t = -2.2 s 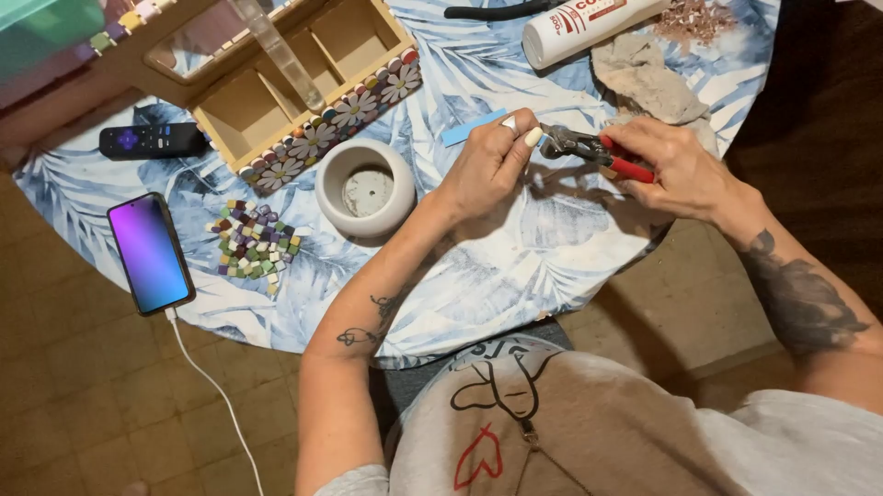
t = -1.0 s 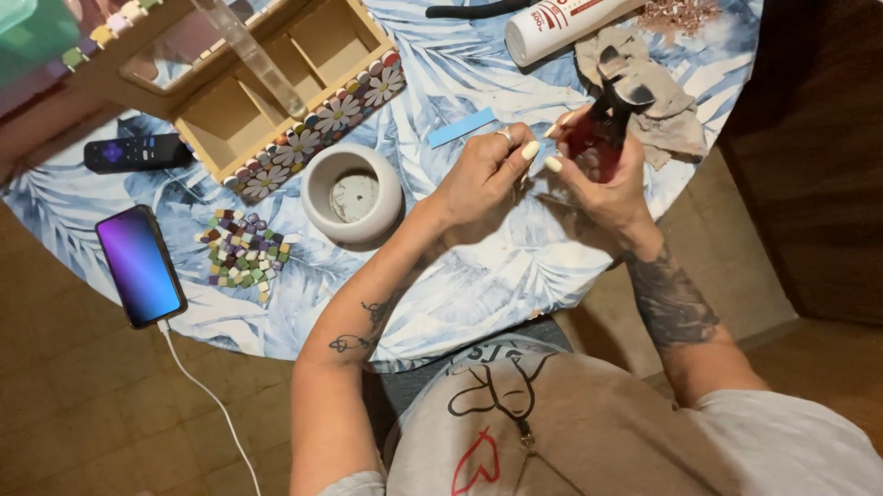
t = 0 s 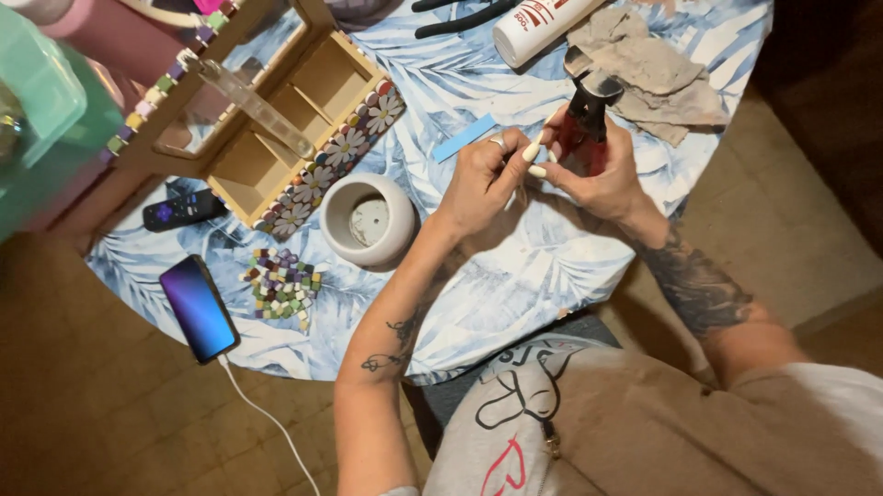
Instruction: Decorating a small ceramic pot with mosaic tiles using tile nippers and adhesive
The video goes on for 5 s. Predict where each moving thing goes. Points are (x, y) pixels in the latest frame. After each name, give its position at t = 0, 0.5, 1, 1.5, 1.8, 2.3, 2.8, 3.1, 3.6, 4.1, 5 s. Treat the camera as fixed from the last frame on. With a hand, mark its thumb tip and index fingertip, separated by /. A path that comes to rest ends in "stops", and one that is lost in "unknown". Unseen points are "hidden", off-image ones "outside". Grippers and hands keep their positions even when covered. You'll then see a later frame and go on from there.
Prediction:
red-handled tile nippers: (585, 116) (594, 134) (583, 138) stops
small blue tile piece: (541, 156) (532, 150) (522, 144) (512, 138) (515, 140) stops
left hand: (534, 149)/(531, 169) (507, 130)/(505, 154) (503, 129)/(503, 152) (503, 132)/(498, 154) (503, 134)/(502, 154) (505, 134)/(502, 154) (505, 135)/(502, 157) (505, 135)/(501, 156) (507, 138)/(509, 155) stops
right hand: (533, 168)/(551, 124) (615, 148)/(599, 126) (610, 154)/(588, 118) (615, 152)/(591, 126) (620, 151)/(594, 127) (613, 154)/(587, 114) (621, 154)/(591, 120) (617, 152)/(592, 121) (625, 155)/(594, 127) stops

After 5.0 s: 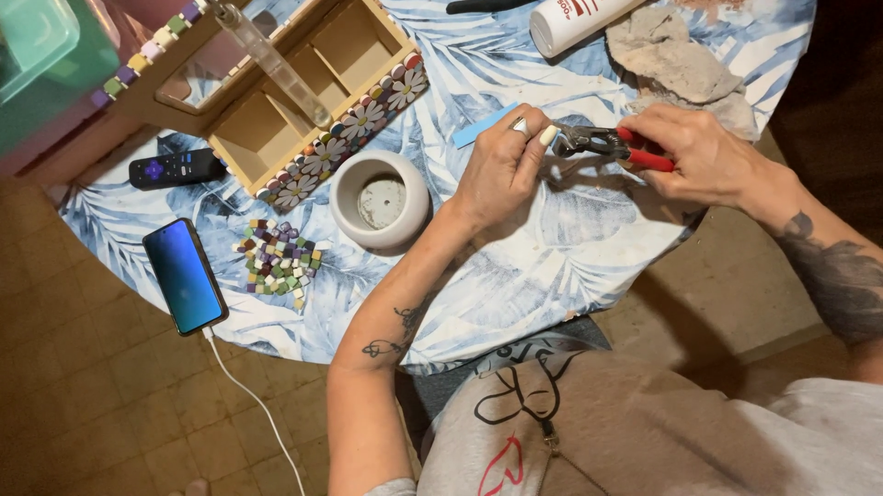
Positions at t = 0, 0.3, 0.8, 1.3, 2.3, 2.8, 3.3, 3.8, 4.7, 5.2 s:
right hand: (651, 166)/(626, 132) (652, 163)/(636, 150) (646, 164)/(622, 128) (650, 165)/(626, 133) (649, 162)/(624, 134) (657, 162)/(625, 123) (654, 163)/(620, 127) (654, 165)/(626, 124) (660, 165)/(639, 138) (658, 162)/(630, 125)

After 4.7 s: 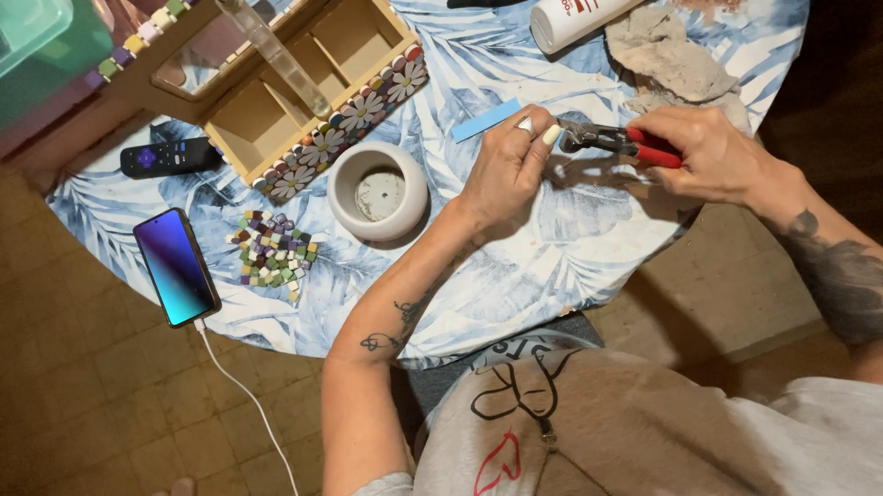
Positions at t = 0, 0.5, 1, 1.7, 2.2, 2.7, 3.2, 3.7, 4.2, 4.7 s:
red-handled tile nippers: (625, 142) (622, 139) (624, 124) stops
small blue tile piece: (557, 135) (557, 137) (547, 122) (578, 133) (517, 205) (439, 221) (386, 228) (384, 226) (383, 223) (382, 215)
small gray ceramic pot: (377, 192) (377, 192) (377, 192) (377, 192) (377, 192) (365, 202) stops
left hand: (553, 130)/(541, 155) (551, 130)/(547, 147) (542, 115)/(546, 144) (577, 145)/(591, 143) (512, 241)/(517, 213) (397, 236)/(365, 227) (390, 244)/(353, 226) (380, 246)/(348, 227) (384, 247)/(348, 220) (376, 243)/(347, 208)
right hand: (656, 162)/(635, 135) (654, 158)/(626, 122) (636, 145)/(639, 123) (616, 156)/(649, 118) (519, 206)/(516, 201) (445, 220)/(439, 211) (392, 228)/(384, 218) (390, 228)/(383, 212) (388, 226)/(380, 210) (390, 236)/(383, 168)

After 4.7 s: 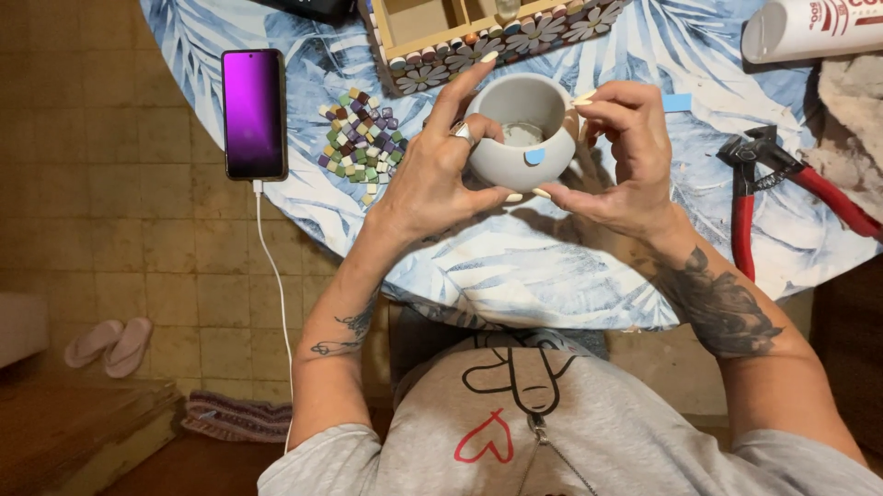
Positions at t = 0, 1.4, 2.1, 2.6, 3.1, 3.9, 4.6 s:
red-handled tile nippers: (771, 174) (771, 174) (771, 174) (761, 178) (876, 166) (824, 124) (764, 90)
small blue tile piece: (534, 157) (568, 180) (571, 193) (571, 193) (571, 193) (635, 164) (706, 132)
small gray ceramic pot: (520, 132) (482, 137) (475, 146) stops
left hand: (508, 183)/(503, 133) (481, 192)/(462, 161) (593, 282)/(602, 265) (611, 219)/(631, 199) (542, 239)/(546, 211) (694, 176)/(712, 167) (695, 135)/(699, 122)
right hand: (538, 183)/(582, 106) (575, 176)/(582, 168) (631, 203)/(639, 158) (732, 211)/(769, 220) outside (758, 177)/(801, 136) (692, 171)/(735, 119)

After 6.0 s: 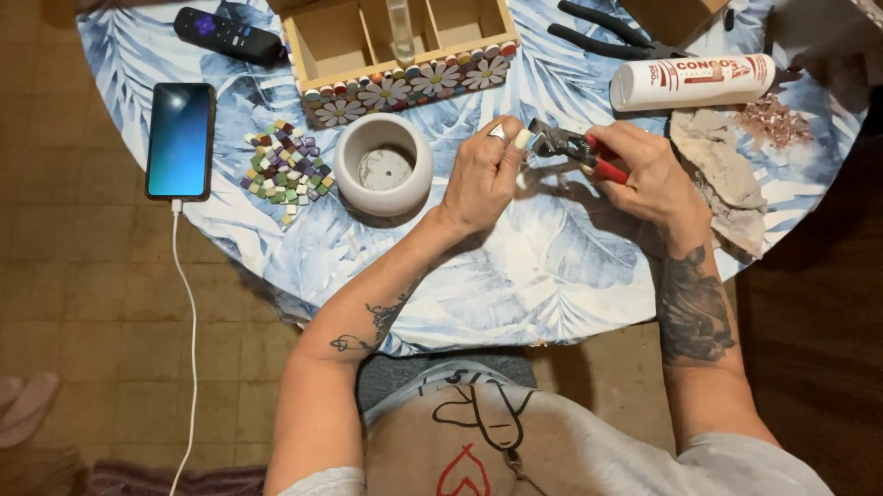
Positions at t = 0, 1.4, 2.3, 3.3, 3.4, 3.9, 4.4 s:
left hand: (522, 136)/(522, 157) (524, 140)/(516, 161) (519, 139)/(516, 163) (521, 141)/(516, 162) (520, 141)/(516, 162) (523, 139)/(511, 160) (528, 141)/(507, 174)
right hand: (589, 171)/(585, 141) (595, 194)/(581, 147) (596, 188)/(584, 149) (596, 193)/(581, 151) (595, 190)/(582, 150) (596, 187)/(581, 144) (600, 169)/(593, 162)

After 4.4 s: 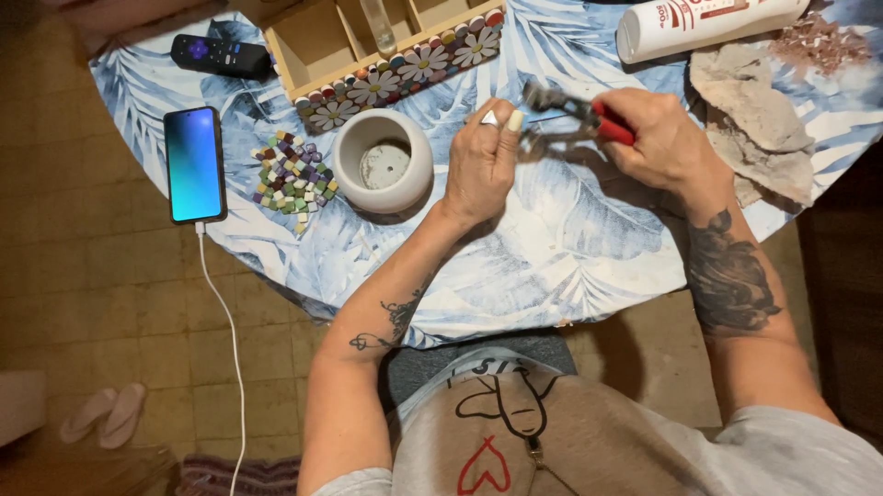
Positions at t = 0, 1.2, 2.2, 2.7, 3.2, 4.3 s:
red-handled tile nippers: (586, 113) (624, 75) (575, 132) stops
small blue tile piece: (521, 124) (529, 102) (515, 120) stops
left hand: (516, 117)/(503, 155) (535, 127)/(544, 99) (506, 110)/(505, 137) (509, 113)/(507, 133) (511, 115)/(508, 138) (508, 119)/(508, 140)
right hand: (608, 133)/(601, 126) (614, 93)/(615, 78) (599, 158)/(579, 121) stops

